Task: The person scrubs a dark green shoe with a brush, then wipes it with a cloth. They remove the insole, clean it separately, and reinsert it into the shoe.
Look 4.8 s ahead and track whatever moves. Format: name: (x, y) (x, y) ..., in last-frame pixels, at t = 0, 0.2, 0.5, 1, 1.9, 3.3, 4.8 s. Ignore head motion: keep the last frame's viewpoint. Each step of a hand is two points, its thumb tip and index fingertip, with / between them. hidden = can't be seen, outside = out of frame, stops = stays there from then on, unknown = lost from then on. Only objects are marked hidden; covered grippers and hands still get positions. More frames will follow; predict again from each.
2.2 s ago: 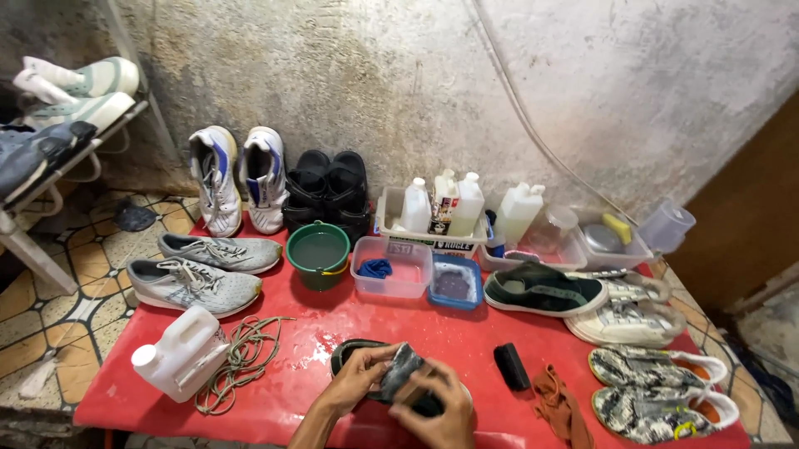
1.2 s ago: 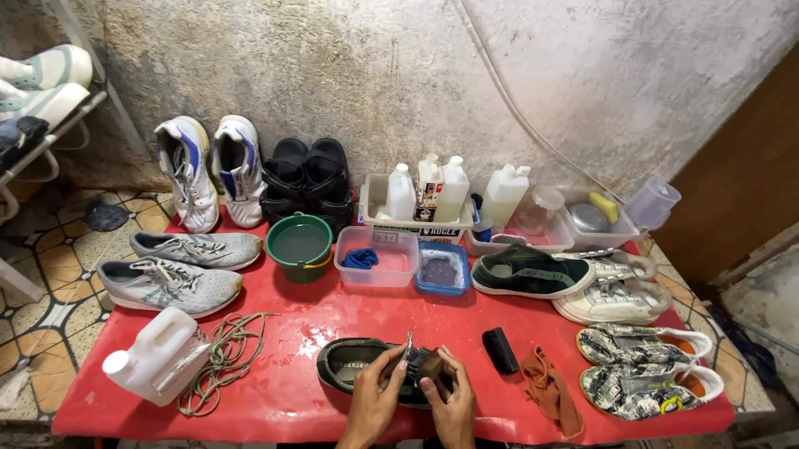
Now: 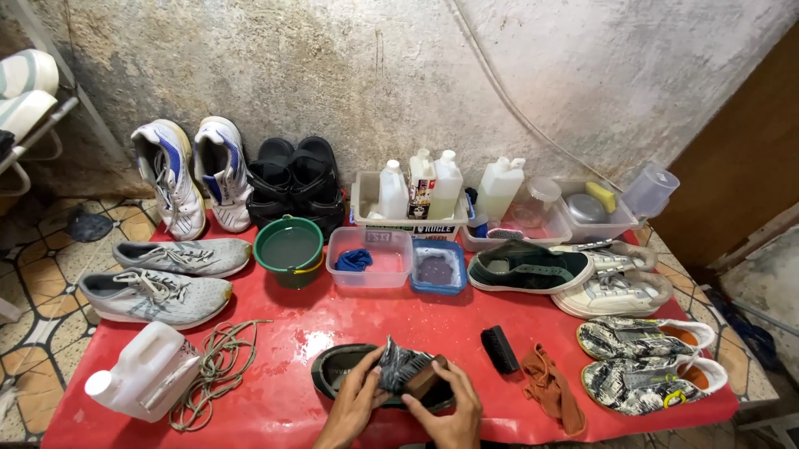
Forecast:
brown wooden scrub brush: (423, 378) (417, 380) (420, 367) (412, 373) (398, 393) (400, 373) (394, 390)
right hand: (406, 396)/(432, 364) (402, 402)/(428, 367) (410, 382)/(436, 357) (402, 395)/(423, 361) (381, 425)/(406, 380) (389, 400)/(410, 364) (380, 418)/(398, 375)

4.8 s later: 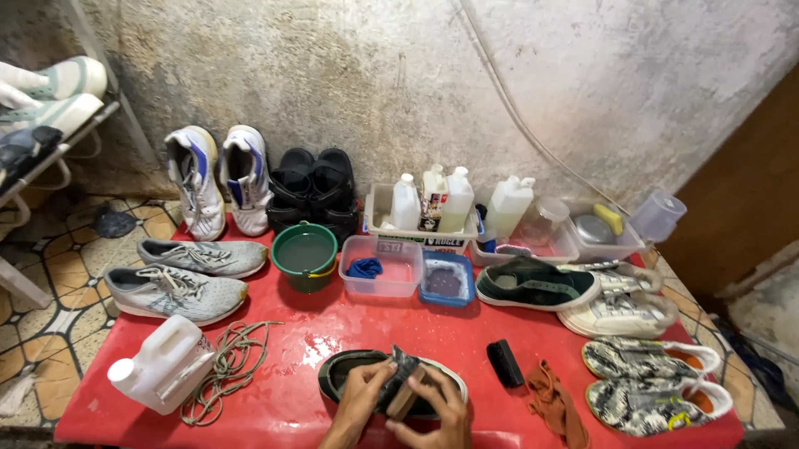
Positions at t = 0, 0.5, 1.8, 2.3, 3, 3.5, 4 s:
brown wooden scrub brush: (403, 394) (471, 382) (439, 384) (422, 393) (429, 394) (442, 385) (441, 379)
left hand: (395, 365)/(405, 362) (428, 354)/(419, 385) (392, 357)/(414, 362) (390, 358)/(412, 363) (389, 361)/(416, 367) stops
right hand: (388, 421)/(408, 379) (466, 391)/(480, 377) (433, 394)/(451, 376) (407, 409)/(427, 378) (406, 407)/(431, 375) (424, 393)/(442, 369) (426, 385)/(452, 369)

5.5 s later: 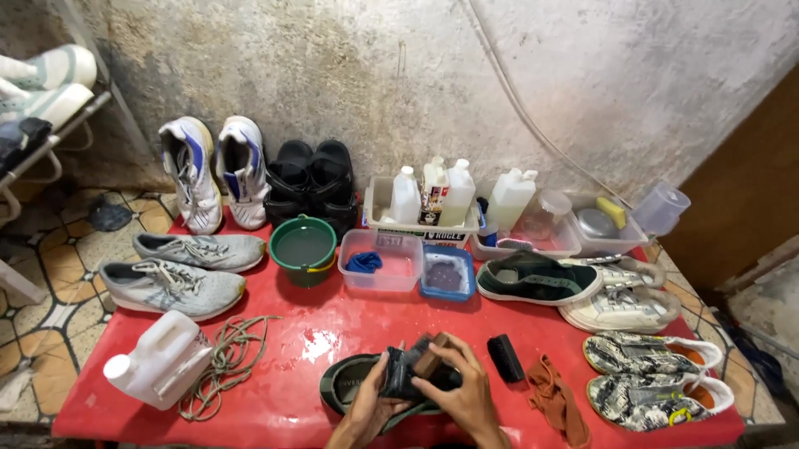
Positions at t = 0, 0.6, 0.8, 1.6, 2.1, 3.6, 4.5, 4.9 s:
brown wooden scrub brush: (428, 357) (407, 375) (417, 349) (443, 358) (452, 376) (407, 368) (414, 363) (469, 358)
left hand: (386, 355)/(413, 359) (390, 355)/(411, 358) (389, 355)/(415, 365) (402, 365)/(409, 351) (417, 381)/(422, 340) (407, 380)/(406, 359) (399, 385)/(404, 362) (403, 383)/(400, 368)
right hand: (417, 380)/(429, 348) (407, 404)/(405, 371) (415, 379)/(414, 344) (429, 385)/(439, 345) (448, 374)/(458, 360) (404, 384)/(414, 351) (408, 375)/(421, 342) (455, 365)/(477, 351)

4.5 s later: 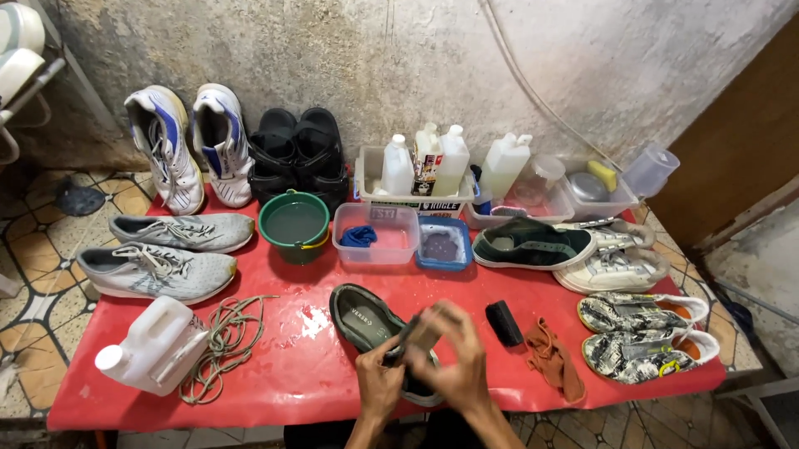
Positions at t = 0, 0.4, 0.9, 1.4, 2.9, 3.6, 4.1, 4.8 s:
brown wooden scrub brush: (421, 335) (471, 327) (478, 342) stops
orange cloth: (552, 358) (552, 358) (552, 358) (549, 370) (431, 370) (430, 370) (428, 342) (426, 337)
left hand: (403, 357)/(406, 334) (409, 356)/(403, 341) (390, 330)/(386, 341) (395, 327)/(392, 321) (390, 308)/(378, 329) (389, 309)/(381, 325) (407, 310)/(401, 325) (396, 326)/(418, 327)
right hand: (414, 348)/(426, 314) (457, 334)/(478, 319) (470, 355)/(494, 333) (559, 361)/(558, 360) (420, 385)/(417, 379) (438, 399)/(435, 400) (407, 354)/(404, 331) (404, 329)/(394, 313)

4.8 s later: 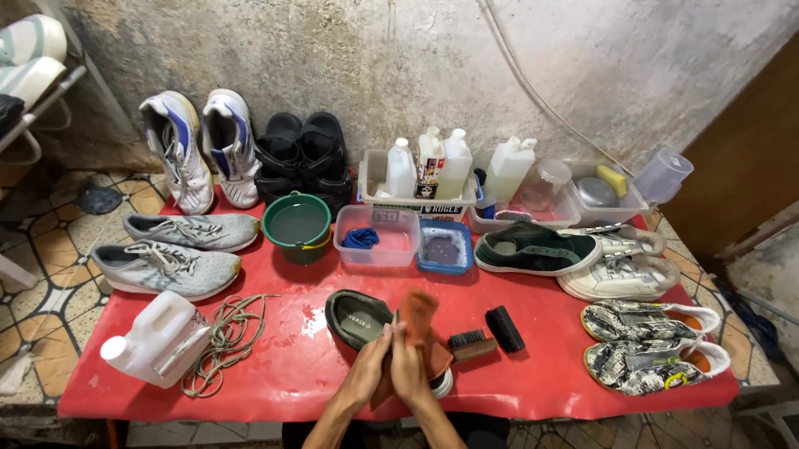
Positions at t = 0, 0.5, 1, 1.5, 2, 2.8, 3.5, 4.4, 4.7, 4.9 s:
orange cloth: (419, 339) (419, 340) (419, 340) (419, 340) (457, 369) (423, 357) (416, 349) (409, 350) (413, 357) (411, 363)
left hand: (388, 326)/(412, 328) (389, 329)/(403, 313) (390, 330)/(401, 312) (394, 337)/(393, 312) (406, 348)/(401, 323) (373, 320)/(384, 315) (372, 317)/(384, 312) (375, 316)/(376, 313) stops

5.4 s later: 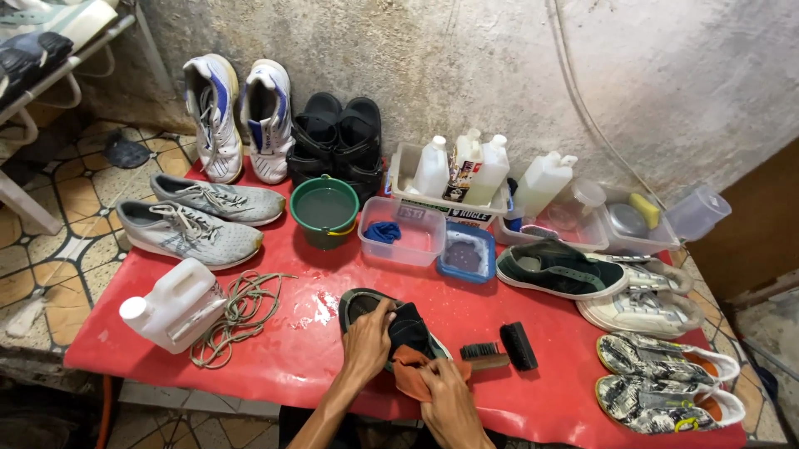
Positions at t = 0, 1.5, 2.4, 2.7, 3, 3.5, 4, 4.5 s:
orange cloth: (421, 372) (428, 370) (440, 373) (435, 356) (433, 361) (435, 367) (431, 368) (441, 400)
left hand: (391, 314)/(394, 308) (396, 329)/(378, 341) (406, 316)/(382, 333) (404, 317)/(383, 333) (401, 312)/(391, 328) (410, 318)/(401, 325) (410, 318)/(405, 315) (411, 316)/(406, 313)
right hand: (437, 393)/(424, 384) (406, 382)/(411, 347) (446, 377)/(430, 382) (407, 372)/(405, 368) (420, 387)/(419, 384) (424, 388)/(424, 374) (410, 362)/(413, 378) (461, 386)/(457, 393)

